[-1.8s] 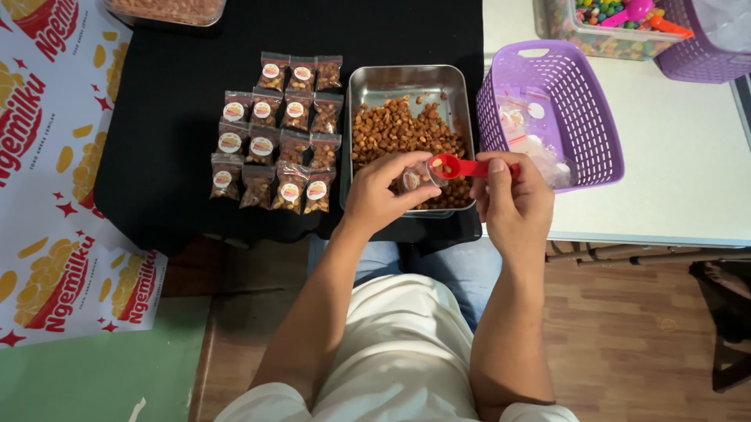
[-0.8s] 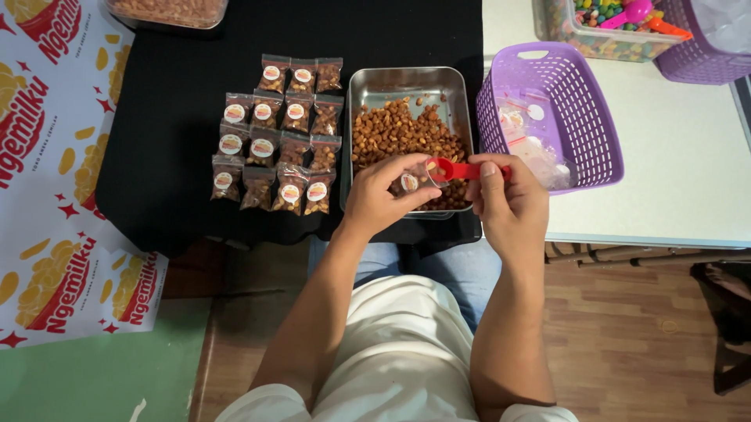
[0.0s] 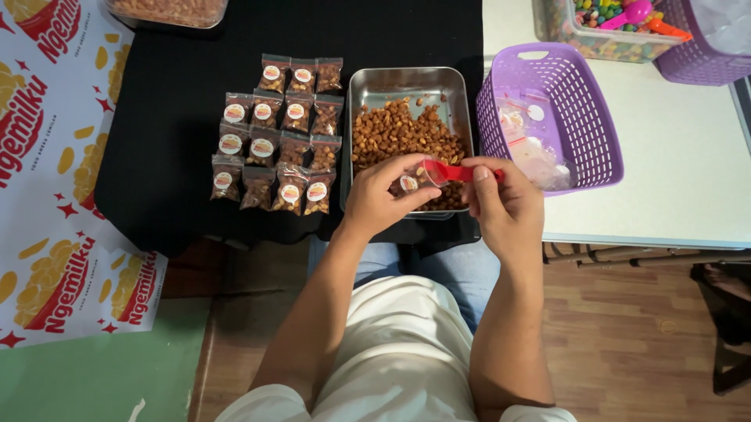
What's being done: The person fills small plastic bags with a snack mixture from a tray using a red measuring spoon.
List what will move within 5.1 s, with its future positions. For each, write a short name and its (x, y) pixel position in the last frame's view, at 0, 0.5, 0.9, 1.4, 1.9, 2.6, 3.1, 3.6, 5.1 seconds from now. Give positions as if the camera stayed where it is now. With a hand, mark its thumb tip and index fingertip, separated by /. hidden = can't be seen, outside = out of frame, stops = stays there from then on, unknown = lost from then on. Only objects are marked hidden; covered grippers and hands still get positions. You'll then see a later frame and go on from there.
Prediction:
red measuring spoon: (455, 172) (443, 173) (435, 169) (439, 171) (478, 167) (475, 173) (462, 185) (462, 187) (467, 165)
small clear plastic bag with round sticker: (415, 181) (412, 177) (410, 175) (410, 175) (408, 171) (402, 173) (405, 168) (399, 163) (407, 161)
left hand: (442, 191)/(429, 155) (437, 192)/(426, 151) (435, 185)/(423, 150) (427, 180)/(423, 152) (434, 181)/(420, 146) (428, 176)/(416, 143) (428, 176)/(416, 136) (421, 167)/(412, 132) (429, 173)/(416, 135)
right hand: (480, 167)/(463, 163) (462, 179)/(450, 169) (454, 179)/(444, 170) (456, 180)/(446, 169) (497, 167)/(489, 159) (490, 173)/(481, 164) (469, 179)/(459, 174) (476, 179)/(466, 179) (496, 160)/(478, 156)

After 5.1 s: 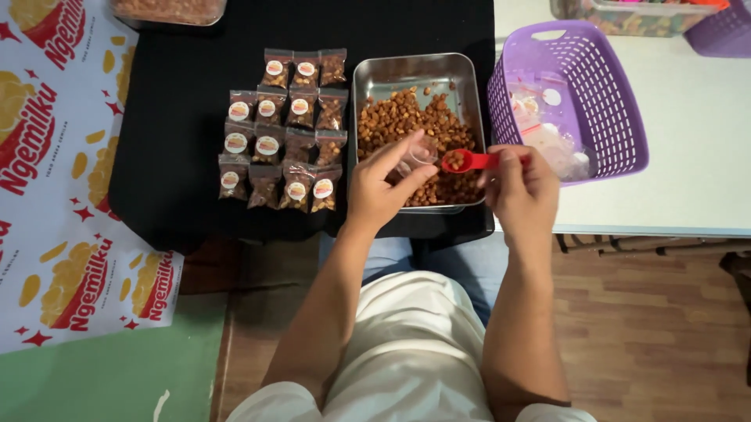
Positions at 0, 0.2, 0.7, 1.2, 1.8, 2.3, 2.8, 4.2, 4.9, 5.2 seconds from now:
red measuring spoon: (479, 161) (494, 155) (475, 161) (470, 165) (471, 167) (468, 167) (468, 167) (455, 161) (487, 156) (487, 180)
small clear plastic bag with round sticker: (414, 158) (420, 164) (424, 171) (423, 172) (423, 172) (421, 172) (421, 172) (416, 170) (396, 157) (398, 155)
left hand: (438, 170)/(423, 130) (440, 174)/(426, 137) (445, 184)/(436, 142) (443, 181)/(437, 147) (445, 180)/(438, 147) (443, 179)/(436, 147) (443, 181)/(435, 148) (440, 183)/(424, 147) (416, 161)/(402, 131) (419, 161)/(403, 129)
right hand: (510, 154)/(491, 151) (533, 150)/(513, 143) (505, 151)/(486, 148) (497, 155)/(477, 155) (498, 157)/(479, 155) (494, 160)/(476, 156) (495, 160)/(477, 156) (479, 162)/(466, 151) (499, 162)/(494, 150) (497, 170)/(496, 170)

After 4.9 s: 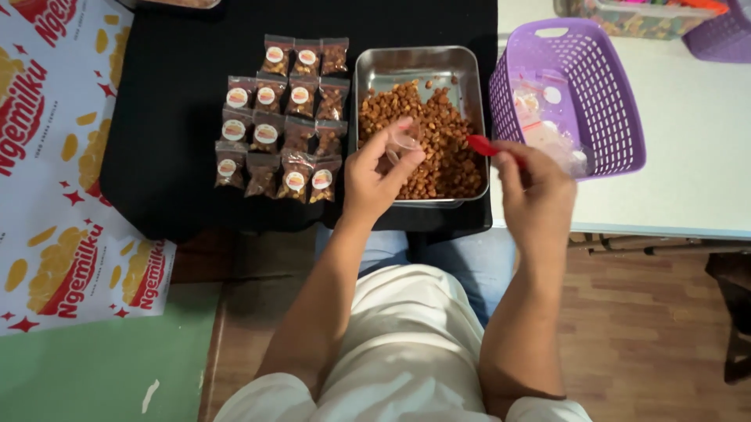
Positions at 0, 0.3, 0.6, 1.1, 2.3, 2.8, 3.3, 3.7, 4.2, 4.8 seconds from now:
red measuring spoon: (490, 149) (489, 173) (470, 177) (473, 167) (461, 171) (494, 159) (488, 156) (485, 153) (476, 155) (469, 158)
small clear plastic bag with round sticker: (399, 148) (402, 145) (404, 149) (411, 152) (411, 157) (417, 157) (427, 165) (424, 165) stops
left hand: (420, 152)/(407, 121) (422, 152)/(407, 119) (427, 154)/(414, 122) (429, 155)/(420, 124) (439, 161)/(423, 123) (439, 166)/(428, 132) (447, 178)/(440, 137) (446, 176)/(441, 144) (448, 187)/(438, 140) (445, 178)/(437, 141)
right hand: (503, 155)/(498, 142) (499, 163)/(498, 164) (475, 167)/(466, 171) (488, 157)/(475, 157) (477, 161)/(462, 163) (519, 151)/(505, 149) (511, 149)/(496, 144) (509, 148)/(494, 143) (497, 150)/(482, 143) (492, 154)/(478, 147)

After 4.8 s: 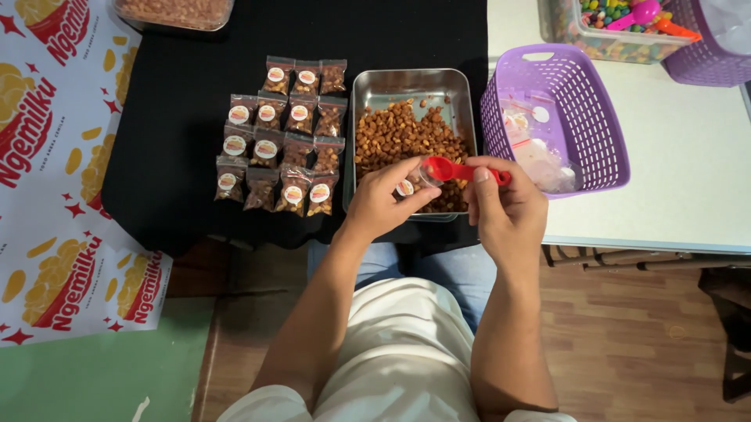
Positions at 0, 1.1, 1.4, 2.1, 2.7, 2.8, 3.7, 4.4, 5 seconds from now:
red measuring spoon: (460, 172) (483, 178) (478, 177) (468, 180) (462, 192) (461, 191) (476, 172) (465, 175) (457, 178)
small clear plastic bag with round sticker: (414, 182) (374, 156) (371, 154) (392, 160) (398, 170) (400, 170) (412, 180) stops
left hand: (438, 192)/(430, 157) (359, 141)/(398, 130) (388, 152)/(399, 133) (412, 165)/(406, 135) (419, 177)/(411, 144) (419, 178)/(410, 145) (436, 196)/(425, 160) stops
right hand: (481, 169)/(468, 162) (501, 174)/(491, 170) (490, 175)/(482, 171) (481, 177)/(470, 173) (478, 182)/(462, 185) (476, 184)/(460, 185) (507, 166)/(490, 159) (488, 167)/(471, 164) (477, 171)/(460, 167)

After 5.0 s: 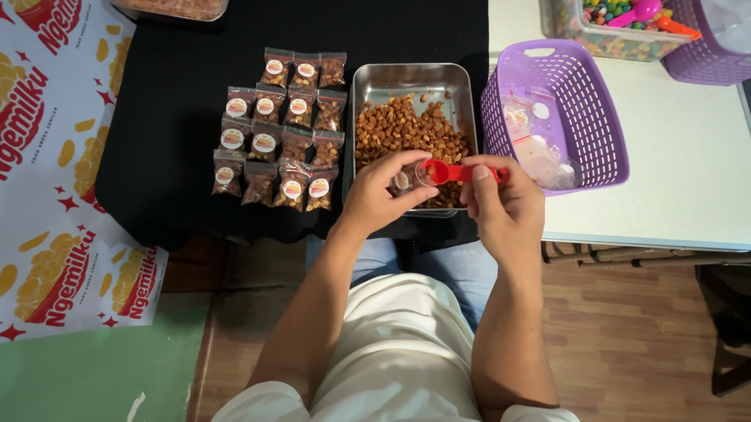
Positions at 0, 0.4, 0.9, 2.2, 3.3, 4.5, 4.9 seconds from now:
red measuring spoon: (460, 172) (455, 172) (454, 171) (473, 173) (461, 184) (447, 177) (437, 174)
small clear plastic bag with round sticker: (411, 177) (410, 177) (409, 177) (391, 156) stops
left hand: (434, 191)/(429, 154) (434, 192)/(429, 154) (435, 192)/(428, 154) (406, 161)/(399, 138) stops
right hand: (480, 165)/(462, 162) (475, 170)/(460, 161) (476, 170)/(462, 161) (486, 173)/(468, 168) (475, 174)/(461, 176) (467, 169)/(448, 170) (457, 167)/(438, 169)

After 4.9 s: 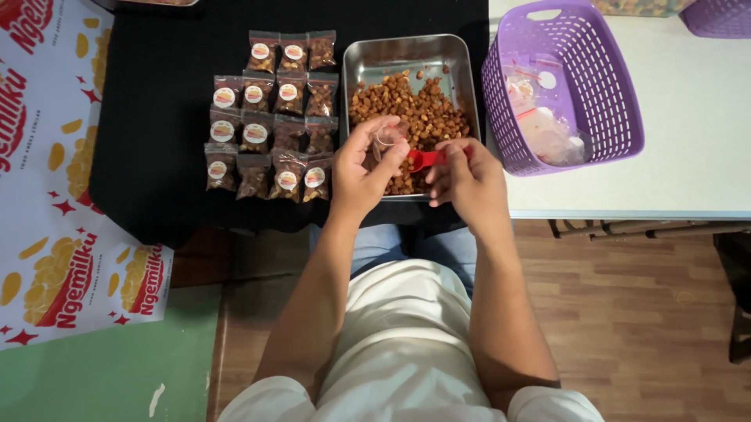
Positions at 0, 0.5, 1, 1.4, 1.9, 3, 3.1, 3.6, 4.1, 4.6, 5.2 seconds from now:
red measuring spoon: (434, 157) (482, 139) (464, 146) (459, 148) (455, 147) (445, 146) (445, 146) (446, 138) (419, 50) (400, 62) (466, 80)
small clear plastic bag with round sticker: (387, 143) (400, 151) (405, 158) (404, 158) (404, 158) (403, 158) (403, 159) (397, 159) (354, 135) (359, 129) (400, 142)
left hand: (406, 147)/(395, 120) (426, 160)/(413, 124) (432, 169)/(416, 134) (430, 170)/(412, 132) (428, 167)/(415, 134) (426, 167)/(415, 135) (424, 166)/(415, 135) (425, 168)/(412, 130) (372, 134)/(369, 113) (375, 131)/(371, 108) (422, 150)/(404, 111)
right hand: (456, 148)/(436, 151) (520, 132)/(498, 128) (495, 139)/(473, 135) (489, 141)/(468, 136) (483, 143)/(464, 136) (469, 148)/(454, 138) (469, 151)/(453, 138) (467, 153)/(455, 137) (428, 35)/(419, 38) (405, 47)/(405, 65) (496, 56)/(473, 62)

